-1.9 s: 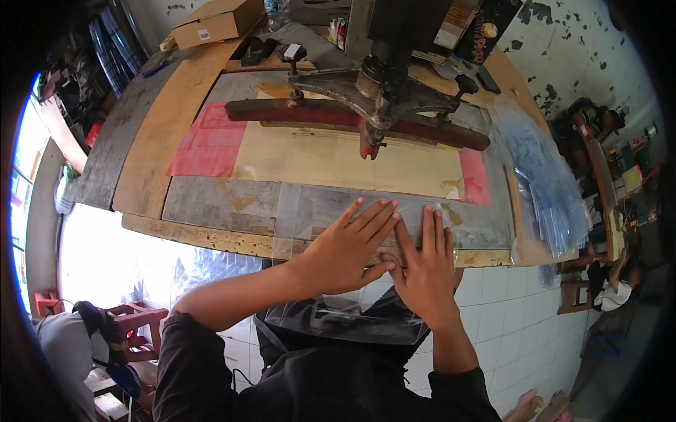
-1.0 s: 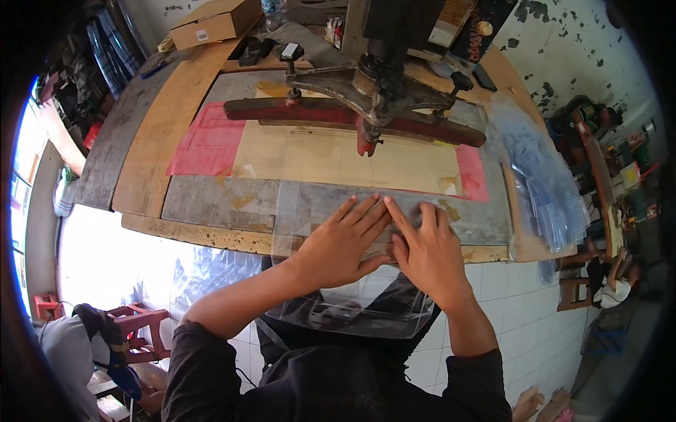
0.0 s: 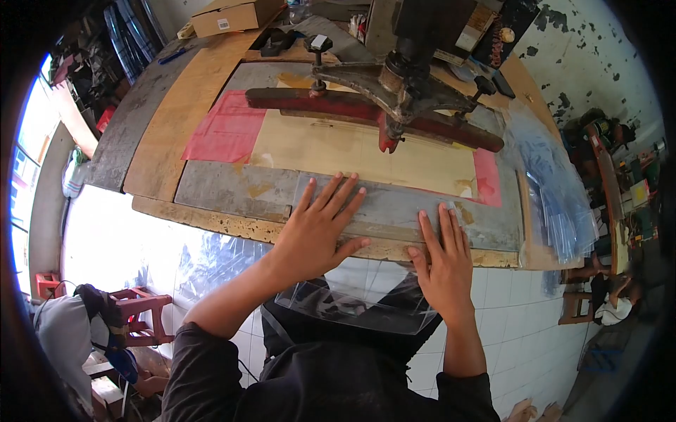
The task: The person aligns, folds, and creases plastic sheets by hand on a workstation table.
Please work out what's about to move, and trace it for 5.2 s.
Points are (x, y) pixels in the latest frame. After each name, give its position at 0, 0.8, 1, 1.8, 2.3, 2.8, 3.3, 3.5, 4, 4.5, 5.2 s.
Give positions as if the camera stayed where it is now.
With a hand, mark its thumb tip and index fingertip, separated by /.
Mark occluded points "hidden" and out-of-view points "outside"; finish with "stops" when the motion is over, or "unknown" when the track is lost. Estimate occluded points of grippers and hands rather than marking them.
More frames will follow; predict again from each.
clear plastic box sheet: (368, 253) (374, 248) (377, 246) (378, 250) (376, 251) (374, 253) (376, 254) (376, 255) (373, 259) (395, 262) (394, 313)
left hand: (367, 243)/(361, 193) (357, 232)/(360, 191) (355, 231)/(358, 189) (360, 233)/(358, 189) (363, 237)/(361, 190) unknown
right hand: (412, 250)/(423, 215) (369, 246)/(374, 212) (401, 250)/(408, 218) (417, 257)/(436, 224) (417, 255)/(461, 215) (421, 261)/(460, 227) (424, 263)/(462, 231) (427, 262)/(466, 228) (451, 251)/(471, 228) (497, 259)/(498, 254) (445, 282)/(442, 257)

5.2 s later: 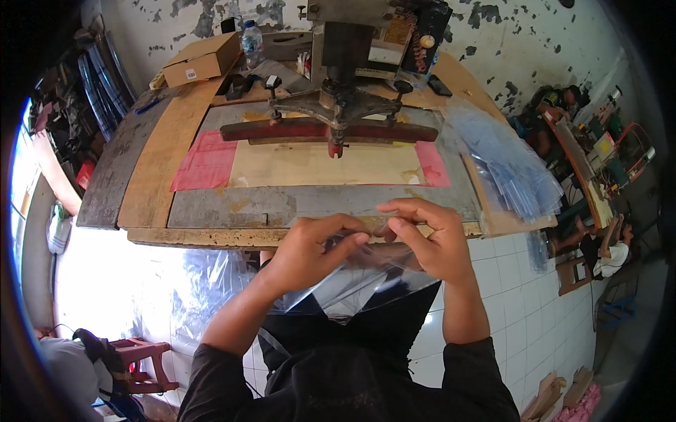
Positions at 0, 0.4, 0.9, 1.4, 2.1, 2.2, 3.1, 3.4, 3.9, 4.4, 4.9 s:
clear plastic box sheet: (357, 264) (339, 237) (341, 233) (347, 241) (352, 252) (352, 254) (349, 250) (350, 252) (350, 253) (350, 253) (353, 258)
left hand: (362, 239)/(364, 229) (282, 188)/(284, 190) (294, 219)/(291, 216) (298, 242)/(286, 237) (296, 236)/(289, 236) (298, 236)/(291, 235) (304, 201)/(309, 191) (345, 237)/(344, 203) (355, 244)/(350, 202) (345, 240)/(332, 203) (339, 241)/(330, 202)
right hand: (389, 226)/(382, 210) (398, 214)/(397, 199) (385, 227)/(397, 203) (397, 232)/(412, 228) (406, 218)/(412, 200) (406, 216)/(409, 200) (396, 192)/(395, 186) (392, 205)/(385, 196) (356, 233)/(359, 200) (381, 227)/(388, 193) (389, 234)/(391, 195)

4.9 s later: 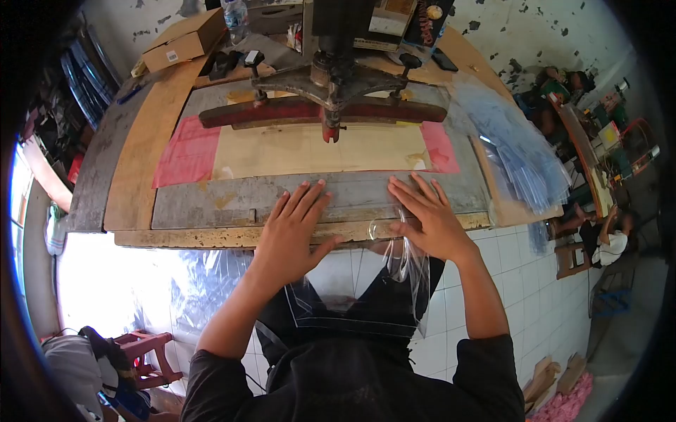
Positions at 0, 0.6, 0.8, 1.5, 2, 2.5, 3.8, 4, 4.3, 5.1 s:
clear plastic box sheet: (353, 257) (362, 265) (358, 267) (346, 236) (357, 242) (362, 251) (356, 230) stops
left hand: (337, 239)/(325, 194) (347, 244)/(328, 216) (371, 234)/(358, 206) (285, 175)/(292, 181) (295, 213)/(289, 194) (304, 197)/(289, 184) (351, 247)/(326, 191) (350, 249)/(322, 190) (350, 248)/(323, 188) (350, 254)/(330, 193)
right hand: (393, 229)/(395, 185) (404, 231)/(409, 206) (407, 239)/(420, 209) (417, 262)/(421, 225) (443, 221)/(448, 201) (427, 191)/(430, 180) (370, 243)/(377, 196) (358, 229)/(363, 187) (348, 201)/(349, 165) (338, 189)/(341, 179)

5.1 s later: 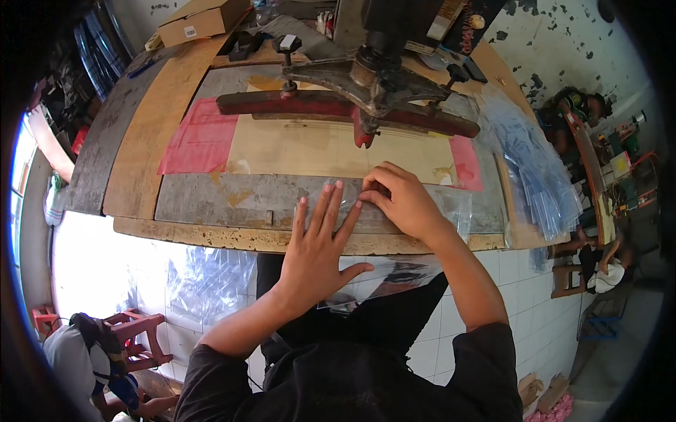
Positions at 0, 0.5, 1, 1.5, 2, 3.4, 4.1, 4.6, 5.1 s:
clear plastic box sheet: (375, 246) (374, 246) (385, 247) (372, 252) (374, 242) (376, 294) (423, 355) (431, 349) (424, 354)
left hand: (371, 268)/(358, 203) (370, 267)/(358, 201) (371, 266)/(359, 201) (343, 231)/(327, 187) (315, 236)/(295, 207) (292, 239)/(299, 218) (400, 352)/(412, 313) (397, 345)/(403, 305) (404, 355)/(418, 318)
right hand: (364, 198)/(369, 188) (365, 235)/(370, 202) (427, 235)/(440, 201) (430, 233)/(446, 201) (437, 233)/(455, 204) (455, 335)/(423, 309) (397, 340)/(381, 294) (378, 342)/(368, 307) (366, 324)/(368, 281)

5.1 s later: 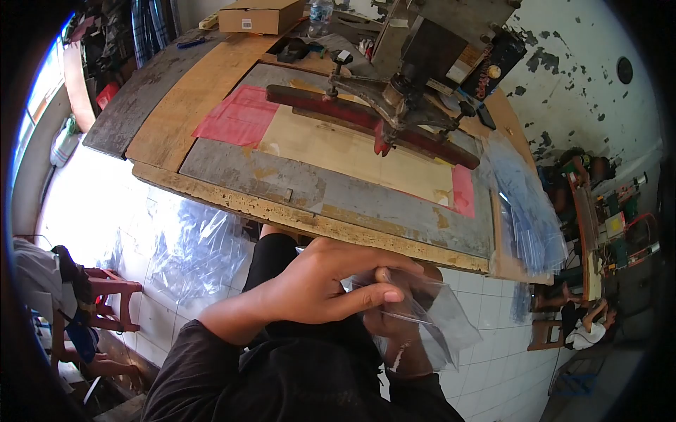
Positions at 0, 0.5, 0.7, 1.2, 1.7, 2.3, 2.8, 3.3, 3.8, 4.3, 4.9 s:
clear plastic box sheet: (412, 314) (409, 315) (410, 315) (383, 295) (389, 296) (376, 289) (361, 283) (175, 252) hidden hidden hidden
left hand: (398, 299)/(412, 268) (394, 298)/(400, 271) (390, 308)/(400, 288) (384, 270)/(394, 251) (389, 277)/(398, 250) (384, 275)/(394, 253) (362, 247)/(365, 243) (84, 230)/(96, 224) (148, 202)/(146, 196) (266, 227)/(266, 224) (235, 287)/(236, 291)
right hand: (361, 290)/(371, 248) (358, 290)/(359, 260) (368, 287)/(362, 269) (381, 303)/(356, 264) (418, 315)/(367, 255) (408, 299)/(366, 272) (345, 315)/(334, 295) (418, 291)/(413, 277) (412, 272)/(430, 250) (409, 271)/(428, 250) (412, 266)/(431, 251)

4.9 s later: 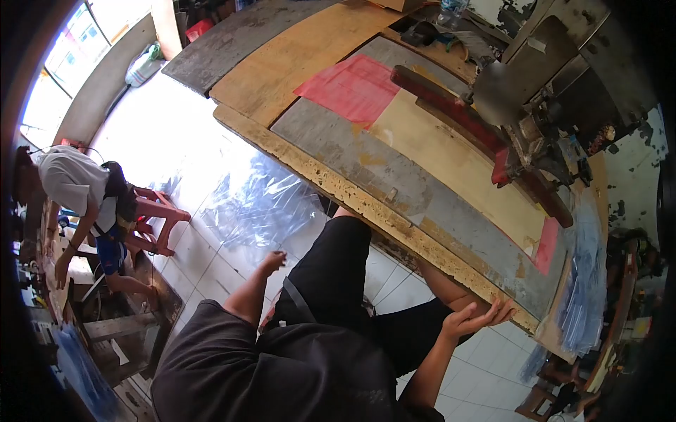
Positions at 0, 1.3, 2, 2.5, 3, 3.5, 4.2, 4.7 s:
left hand: (288, 251)/(286, 255) (479, 231)/(514, 220) (479, 229)/(513, 219) (474, 261)/(499, 254) (465, 272)/(493, 262) stops
right hand: (478, 306)/(501, 298) (501, 243)/(519, 202) (509, 247)/(524, 204) (512, 220)/(524, 215) (505, 216)/(509, 216) (504, 215)/(508, 217) (495, 221)/(499, 220) (495, 222)/(498, 219)

